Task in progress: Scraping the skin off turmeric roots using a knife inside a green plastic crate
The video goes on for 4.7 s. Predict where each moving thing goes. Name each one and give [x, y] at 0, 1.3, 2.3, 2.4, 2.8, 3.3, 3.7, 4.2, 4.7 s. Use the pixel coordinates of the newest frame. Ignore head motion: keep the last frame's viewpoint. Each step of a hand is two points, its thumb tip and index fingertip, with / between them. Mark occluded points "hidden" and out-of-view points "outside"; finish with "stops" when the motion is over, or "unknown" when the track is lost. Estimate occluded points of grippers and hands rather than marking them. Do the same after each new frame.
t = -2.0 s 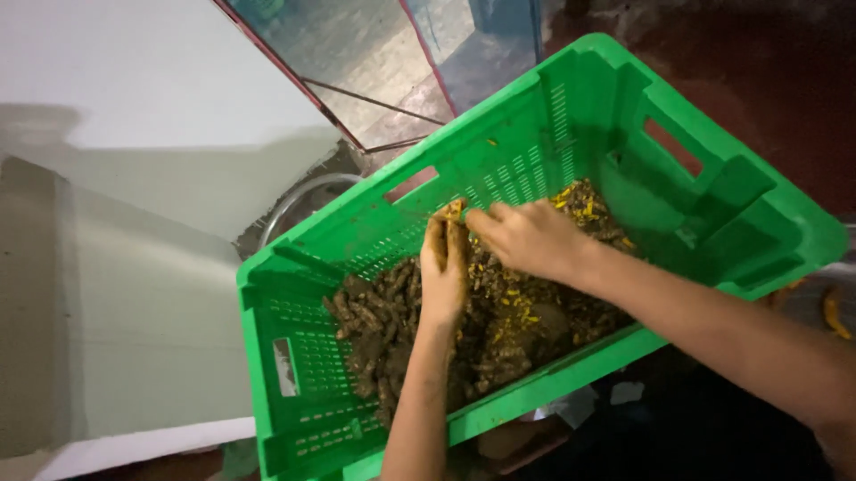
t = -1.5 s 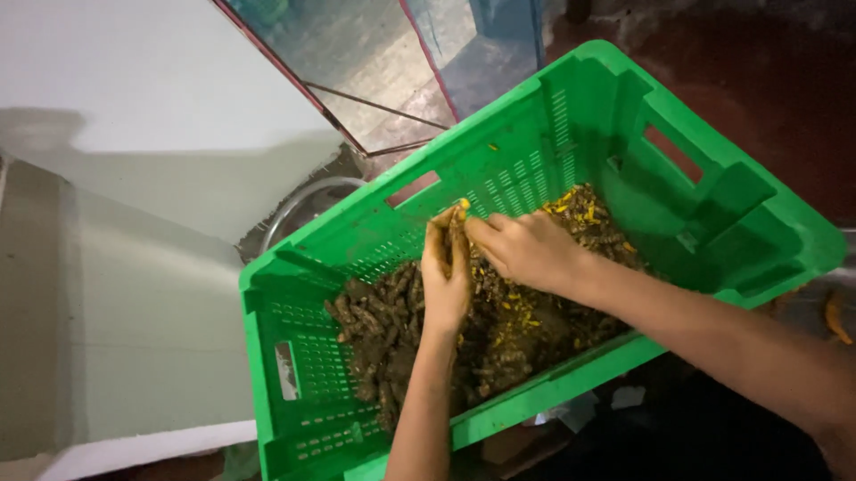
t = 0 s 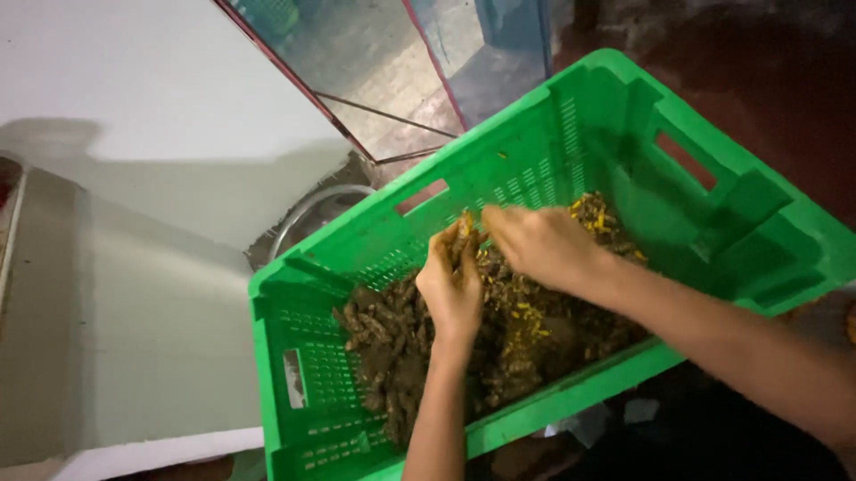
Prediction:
small dark-bladed knife: hidden [472, 223] [474, 215] [468, 210] [467, 216] [457, 235] [478, 193] [489, 198] [452, 255]
small slender turmeric root: [464, 228] [458, 221] [454, 224] [455, 224] [457, 225] [462, 220] [456, 218] [464, 219] [448, 238]
left hand: [463, 244]/[456, 227] [459, 235]/[452, 214] [454, 239]/[445, 218] [456, 235]/[447, 217] [459, 237]/[450, 218] [463, 240]/[455, 220] [463, 230]/[451, 211] [456, 225]/[459, 211] [436, 233]/[446, 212]
right hand: [496, 233]/[484, 221] [488, 238]/[472, 224] [493, 234]/[487, 231] [488, 234]/[482, 226] [490, 240]/[487, 232] [479, 247]/[473, 246] [489, 216]/[497, 200] [474, 219]/[501, 246] [459, 256]/[455, 223]

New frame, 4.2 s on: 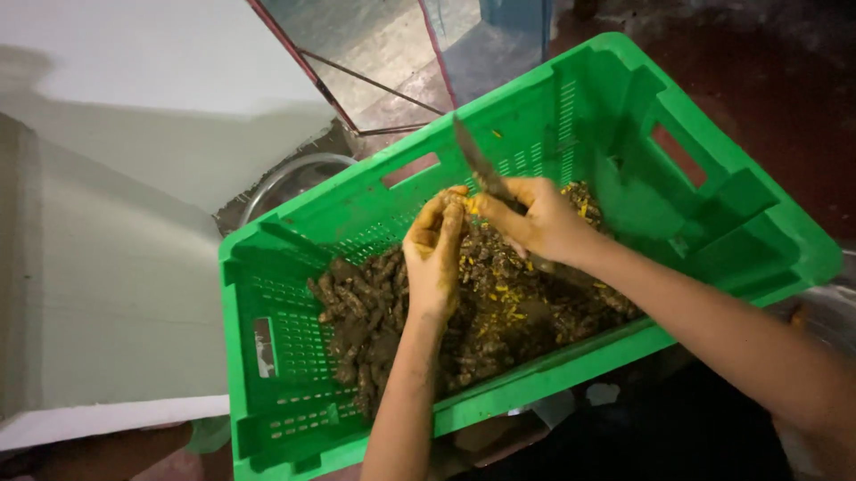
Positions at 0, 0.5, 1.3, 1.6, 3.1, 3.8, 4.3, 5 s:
small dark-bladed knife: [494, 183] [449, 238] [459, 239] [447, 237] [453, 249] [463, 227] [453, 240] [452, 223]
small slender turmeric root: [465, 203] [444, 222] [445, 224] [445, 228] [447, 231] [450, 242] [453, 225] [457, 214]
left hand: [456, 208]/[460, 195] [433, 216]/[444, 195] [432, 218]/[446, 184] [431, 220]/[453, 189] [431, 203]/[465, 165] [412, 201]/[470, 165] [436, 203]/[457, 180] [438, 214]/[451, 200]
right hand: [476, 204]/[501, 234] [457, 241]/[455, 206] [451, 250]/[445, 200] [445, 247]/[445, 207] [460, 265]/[445, 208] [453, 256]/[458, 214] [459, 253]/[482, 192] [452, 242]/[485, 206]

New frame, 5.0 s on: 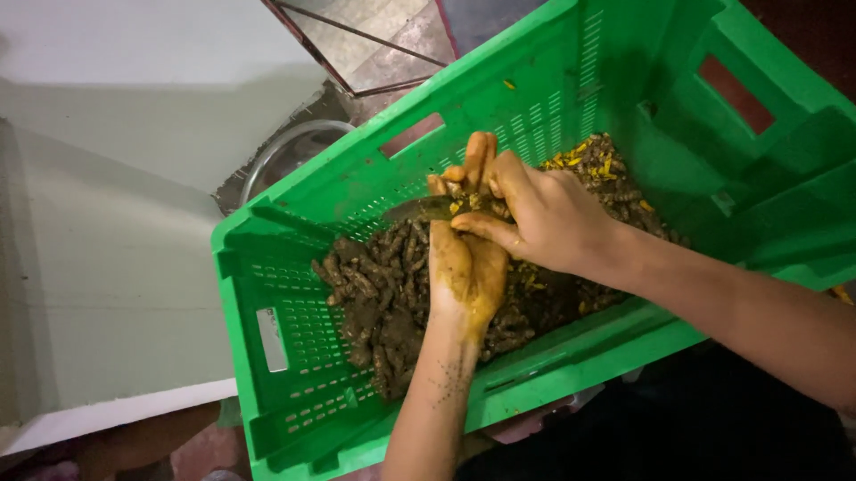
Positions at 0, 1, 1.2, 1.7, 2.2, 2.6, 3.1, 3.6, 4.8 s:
small dark-bladed knife: [460, 206] [462, 187] [494, 137] [472, 204] [459, 235] [459, 247] [453, 246] [449, 204] [447, 215]
small slender turmeric root: [465, 198] [471, 190] [458, 203] [468, 192] [440, 214] [438, 217] [444, 221] stops
left hand: [443, 200]/[456, 181] [455, 181]/[470, 161] [430, 177]/[455, 158] [452, 176]/[466, 165] [422, 190]/[418, 168] [429, 195]/[431, 192] [432, 198]/[429, 200] [437, 193]/[438, 194] [435, 191]/[442, 193]
right hand: [462, 228]/[498, 182] [449, 200]/[487, 178] [517, 140]/[504, 166] [463, 222]/[469, 206] [488, 245]/[489, 227] [480, 256]/[504, 210] [463, 257]/[492, 219] [458, 213]/[482, 196] [469, 222]/[480, 211]

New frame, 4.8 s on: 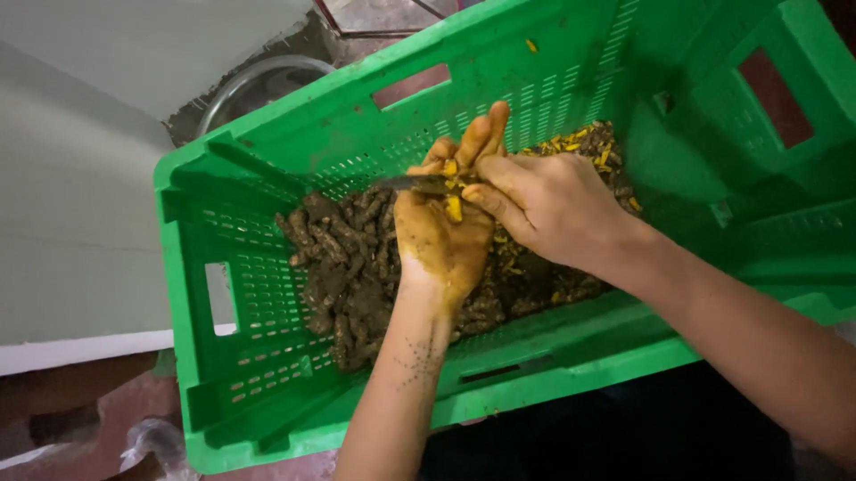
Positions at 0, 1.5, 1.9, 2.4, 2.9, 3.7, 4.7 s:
small dark-bladed knife: [448, 184] [432, 203] [428, 210] [434, 177] [427, 195] [450, 145] [447, 162]
small slender turmeric root: [452, 191] [440, 181] [430, 181] [421, 192] [424, 177] [430, 174] [437, 177]
left hand: [439, 154]/[448, 157] [410, 158]/[444, 146] [397, 157]/[436, 140] [384, 174]/[425, 148] [364, 169]/[438, 141] [369, 153]/[446, 124] [359, 154]/[453, 137]
right hand: [474, 196]/[485, 185] [461, 204]/[473, 211] [450, 217]/[465, 212] [457, 199]/[472, 191] [453, 209]/[455, 198] [481, 161]/[462, 156] [474, 169]/[470, 167]

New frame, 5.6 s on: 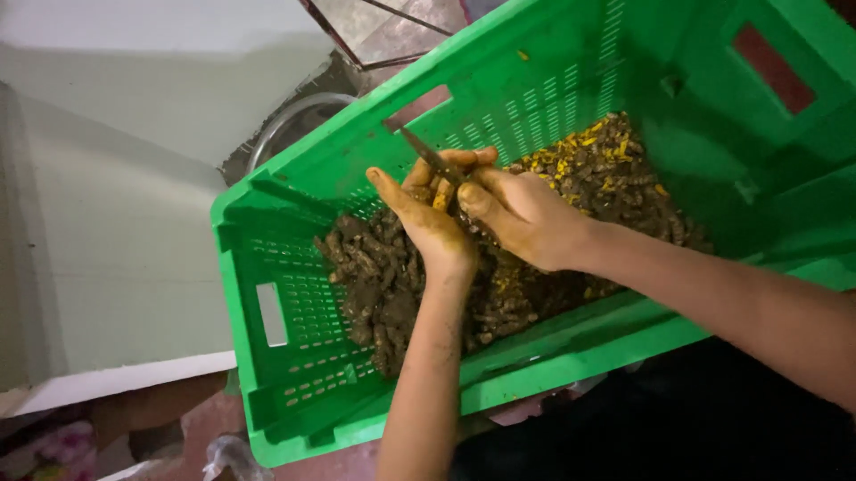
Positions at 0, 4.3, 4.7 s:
left hand: [373, 171]/[471, 149] [425, 176]/[432, 193] [503, 195]/[518, 214]
right hand: [465, 187]/[471, 214] outside/[852, 172] [757, 148]/[717, 129]

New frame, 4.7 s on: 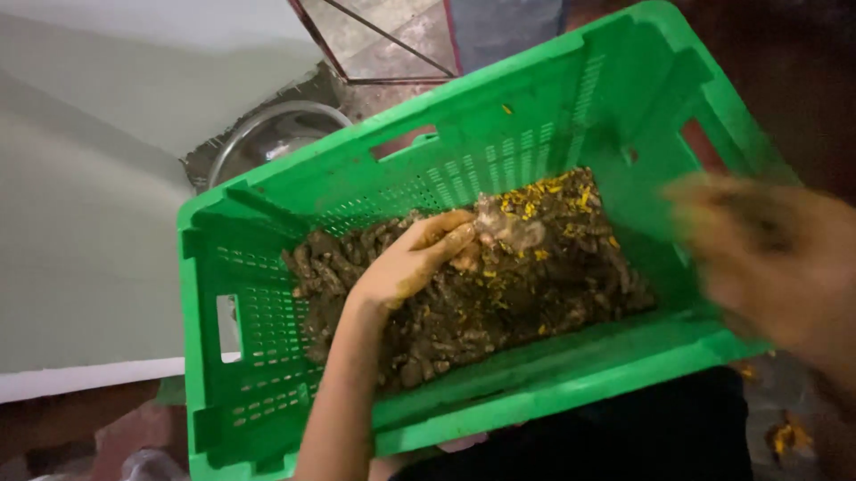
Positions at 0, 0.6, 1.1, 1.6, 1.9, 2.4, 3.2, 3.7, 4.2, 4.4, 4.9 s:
small dark-bladed knife: hidden [488, 174] [492, 164] [443, 235] [443, 229] [467, 175] [452, 250] [439, 265] [456, 214] [444, 258] [439, 273]
knobby pale turmeric root: [506, 227] [452, 185] [451, 190] [440, 210] [447, 214] [428, 219] [427, 218] [430, 220] [437, 224] [431, 214] [434, 213]
left hand: [473, 229]/[485, 248] [445, 205]/[430, 195] [452, 204]/[433, 161] [424, 171]/[451, 168] [434, 175]/[458, 177] [404, 183]/[428, 211] [381, 179]/[439, 190] [382, 181]/[414, 187] [393, 184]/[421, 201] [383, 180]/[418, 179] [400, 166]/[430, 192]
right hand: [694, 220]/[664, 197] [461, 205]/[478, 208] [477, 190]/[471, 187] [453, 237]/[456, 179] [446, 241]/[469, 181] [487, 178]/[501, 164] [455, 270]/[468, 226] [441, 281]/[463, 225] [462, 227]/[480, 193] [452, 264]/[467, 227] [444, 288]/[468, 235]

